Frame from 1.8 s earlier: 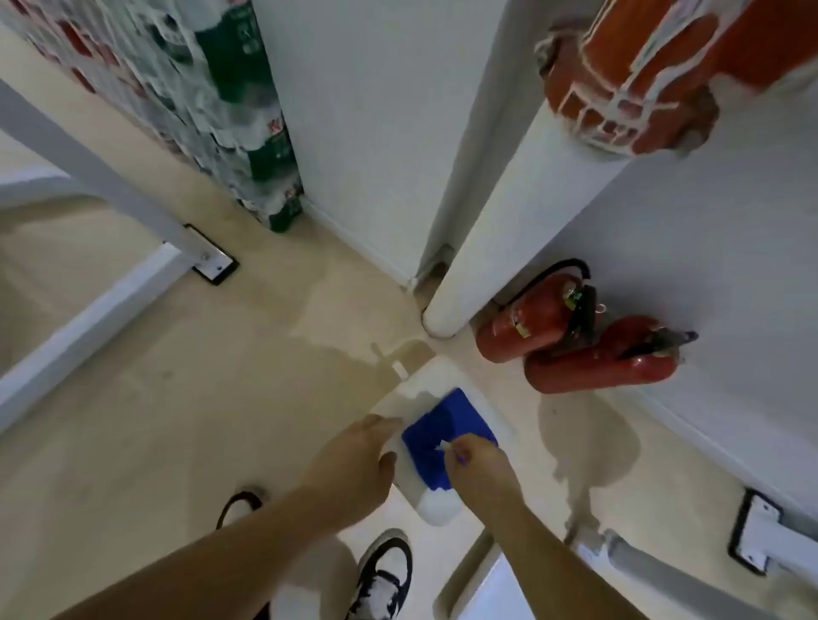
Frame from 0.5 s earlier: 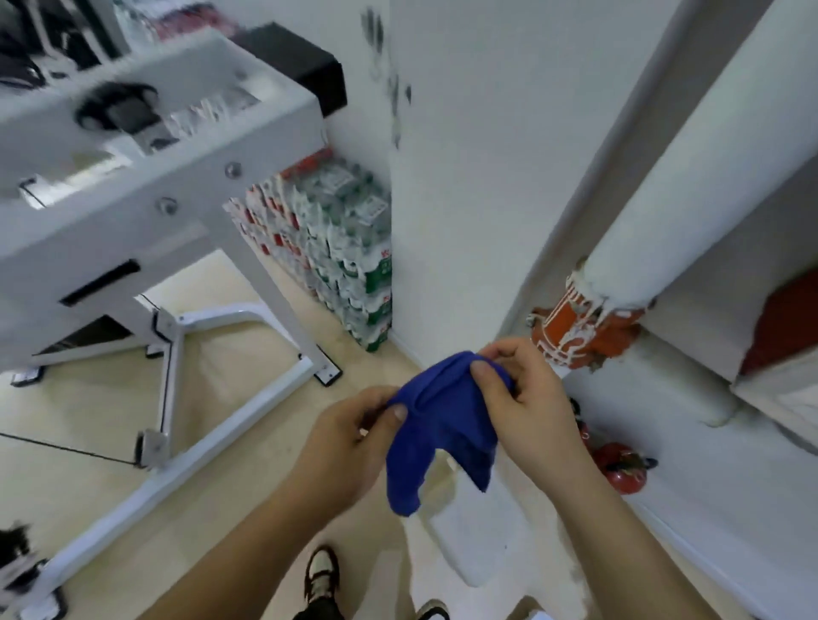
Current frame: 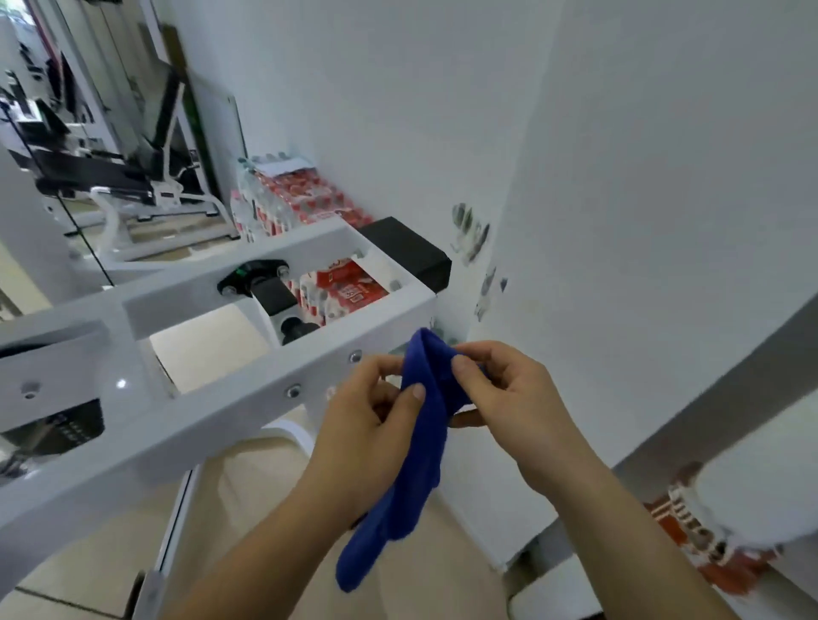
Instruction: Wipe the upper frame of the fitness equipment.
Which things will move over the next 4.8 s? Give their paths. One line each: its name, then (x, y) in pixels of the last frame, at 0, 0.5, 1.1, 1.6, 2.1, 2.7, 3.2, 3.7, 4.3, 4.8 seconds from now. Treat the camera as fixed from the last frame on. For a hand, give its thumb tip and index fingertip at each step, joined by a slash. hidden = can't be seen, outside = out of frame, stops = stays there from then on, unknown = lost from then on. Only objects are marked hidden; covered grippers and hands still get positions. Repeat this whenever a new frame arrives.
blue cloth: (419, 441) (410, 265) (369, 266) (370, 249) (366, 267) (370, 246) (367, 257) (370, 247) (363, 280) (369, 278)
left hand: (416, 383)/(420, 368) (409, 276)/(404, 211) (357, 236)/(360, 229) (376, 260)/(379, 244) (360, 237)/(364, 239) (379, 257)/(383, 255) (375, 259)/(357, 243) (365, 243)/(370, 238) (345, 253)/(348, 243) (356, 255)/(351, 244)
right hand: (459, 359)/(448, 353) (409, 207)/(408, 208) (379, 220)/(377, 225) (383, 215)/(375, 221) (381, 212)/(375, 221) (387, 206)/(378, 215) (385, 209)/(376, 219) (383, 208)/(376, 219) (386, 236)/(380, 223) (388, 238)/(381, 227)

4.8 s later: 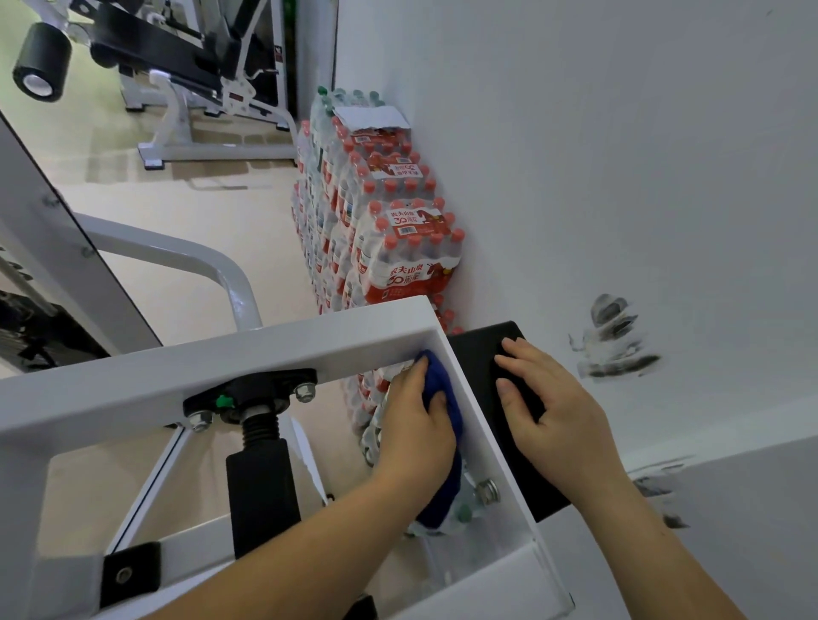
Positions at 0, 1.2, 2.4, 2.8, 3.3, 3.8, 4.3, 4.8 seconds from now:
blue cloth: (446, 441) (505, 507) (493, 497) (472, 504) (491, 521) (502, 490) (414, 407) (406, 368)
left hand: (436, 389)/(433, 356) (521, 521)/(502, 506) (487, 507)/(499, 462) (470, 451)/(472, 448) (477, 489)/(483, 499) (509, 511)/(524, 459) (453, 315)/(478, 284) (435, 329)/(432, 279)
right hand: (503, 386)/(495, 357) (505, 383)/(498, 358) (506, 382)/(500, 358) (505, 382)/(499, 358) (505, 382)/(499, 357) (505, 383)/(498, 358) (482, 339)/(504, 363) (474, 336)/(497, 353)

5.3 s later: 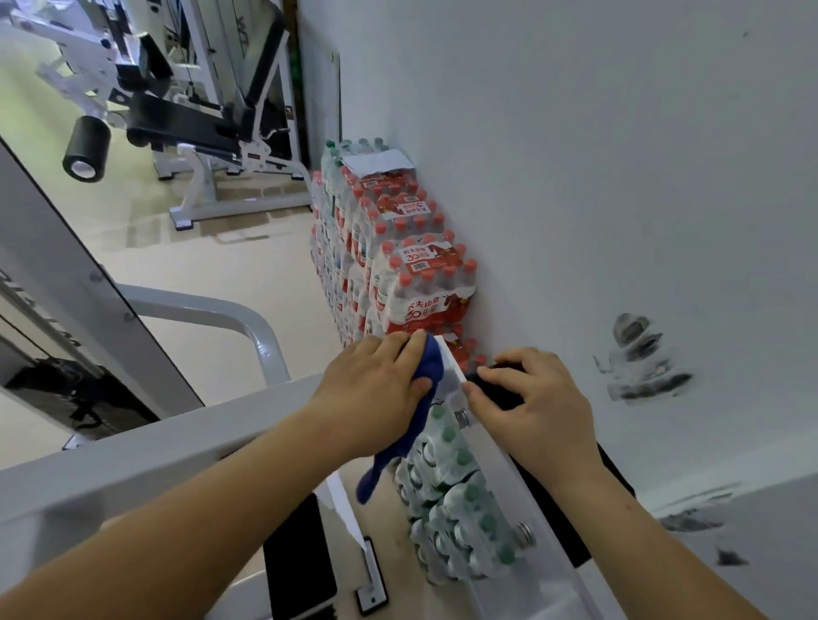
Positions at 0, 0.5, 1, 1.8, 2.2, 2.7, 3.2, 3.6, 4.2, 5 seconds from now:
blue cloth: (415, 407) (397, 401) (390, 410) (392, 428) (364, 448) (275, 457) (189, 491) (97, 536) (0, 534) outside
left hand: (427, 372)/(423, 323) (407, 381)/(405, 329) (394, 382)/(396, 335) (390, 371)/(395, 336) (357, 369)/(359, 341) (215, 424)/(228, 384) (132, 449)/(142, 418) outside/(32, 453) outside outside
right hand: (471, 387)/(480, 375) (471, 400)/(478, 368) (472, 402)/(481, 370) (472, 404)/(481, 372) (473, 406)/(477, 373) (277, 404)/(292, 363) (216, 461)/(243, 434) (173, 444)/(214, 431) (72, 471)/(108, 475) (32, 496)/(78, 451)

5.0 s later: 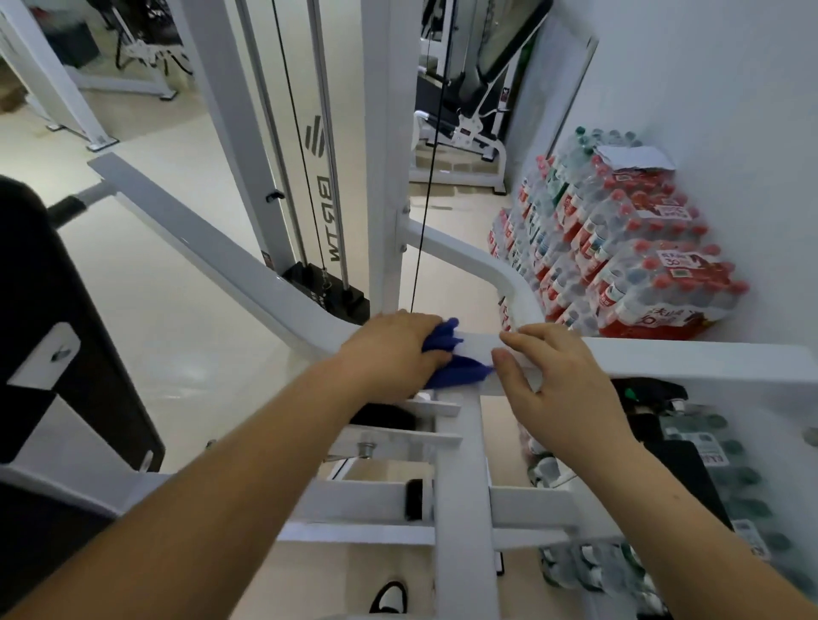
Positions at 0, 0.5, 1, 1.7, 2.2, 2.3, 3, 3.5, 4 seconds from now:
blue cloth: (447, 358) (342, 333) (298, 279) (255, 255) (245, 277) (259, 289) (238, 279) (246, 281) (262, 291)
left hand: (445, 349)/(437, 338) (344, 317)/(341, 317) (291, 269)/(292, 262) (257, 254)/(247, 241) (267, 275)/(225, 262) (280, 288)/(247, 274) (261, 278)/(210, 262) (268, 273)/(212, 269) (281, 279)/(231, 277)
right hand: (503, 355)/(506, 335) (375, 324)/(373, 318) (308, 338)/(321, 322) (305, 339)/(323, 307) (307, 342)/(324, 311) (309, 342)/(323, 314) (322, 359)/(306, 337) (318, 355)/(303, 337) (310, 349)/(298, 329)

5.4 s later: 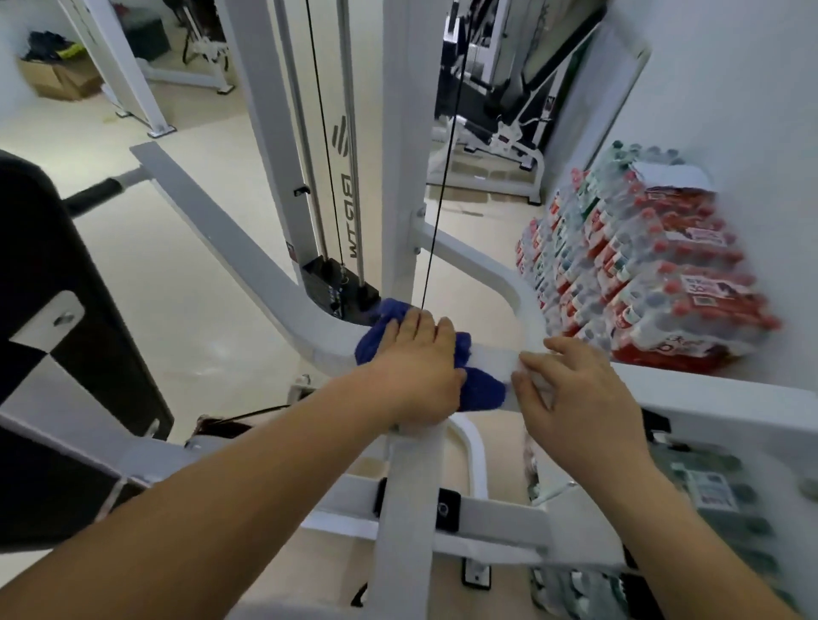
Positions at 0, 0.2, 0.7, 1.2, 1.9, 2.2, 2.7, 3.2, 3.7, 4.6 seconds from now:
blue cloth: (435, 354) (467, 363) (460, 373) (470, 473) (461, 535) (458, 563) (460, 511) (487, 535) (641, 491) (645, 548)
left hand: (461, 366)/(447, 315) (473, 346)/(459, 328) (478, 386)/(487, 344) (470, 533)/(490, 534) (459, 542)/(452, 468) (460, 589)/(456, 499) (461, 535)/(463, 458) (483, 551)/(492, 497) (653, 506)/(625, 464) (673, 536)/(645, 521)
right hand: (522, 381)/(527, 363) (522, 386)/(528, 364) (575, 424)/(581, 397) (613, 553)/(619, 508) (618, 558)/(621, 521) (623, 555)/(633, 514) (612, 571)/(628, 504) (654, 603)/(651, 549) (754, 619)/(750, 595) outside

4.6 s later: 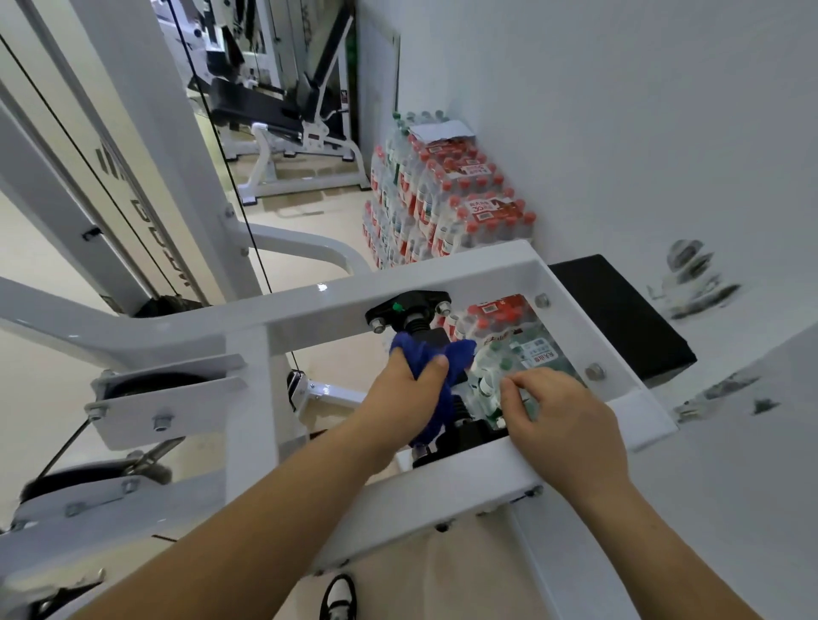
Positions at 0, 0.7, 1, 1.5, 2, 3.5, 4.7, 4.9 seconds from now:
blue cloth: (435, 375) (429, 440) (435, 498) (410, 509) (437, 524) (687, 432) (599, 450) (636, 468)
left hand: (442, 354)/(434, 359) (440, 453)/(433, 452) (448, 533)/(425, 448) (421, 548)/(403, 474) (434, 563)/(429, 486) (690, 442)/(700, 387) (602, 500)/(604, 435) (655, 463)/(611, 409)
right hand: (509, 387)/(509, 394) (535, 400)/(531, 376) (573, 438)/(583, 414) (572, 437)/(583, 434) (563, 443)/(580, 426) (707, 386)/(706, 360) (695, 382)/(672, 360) (710, 427)/(674, 410)

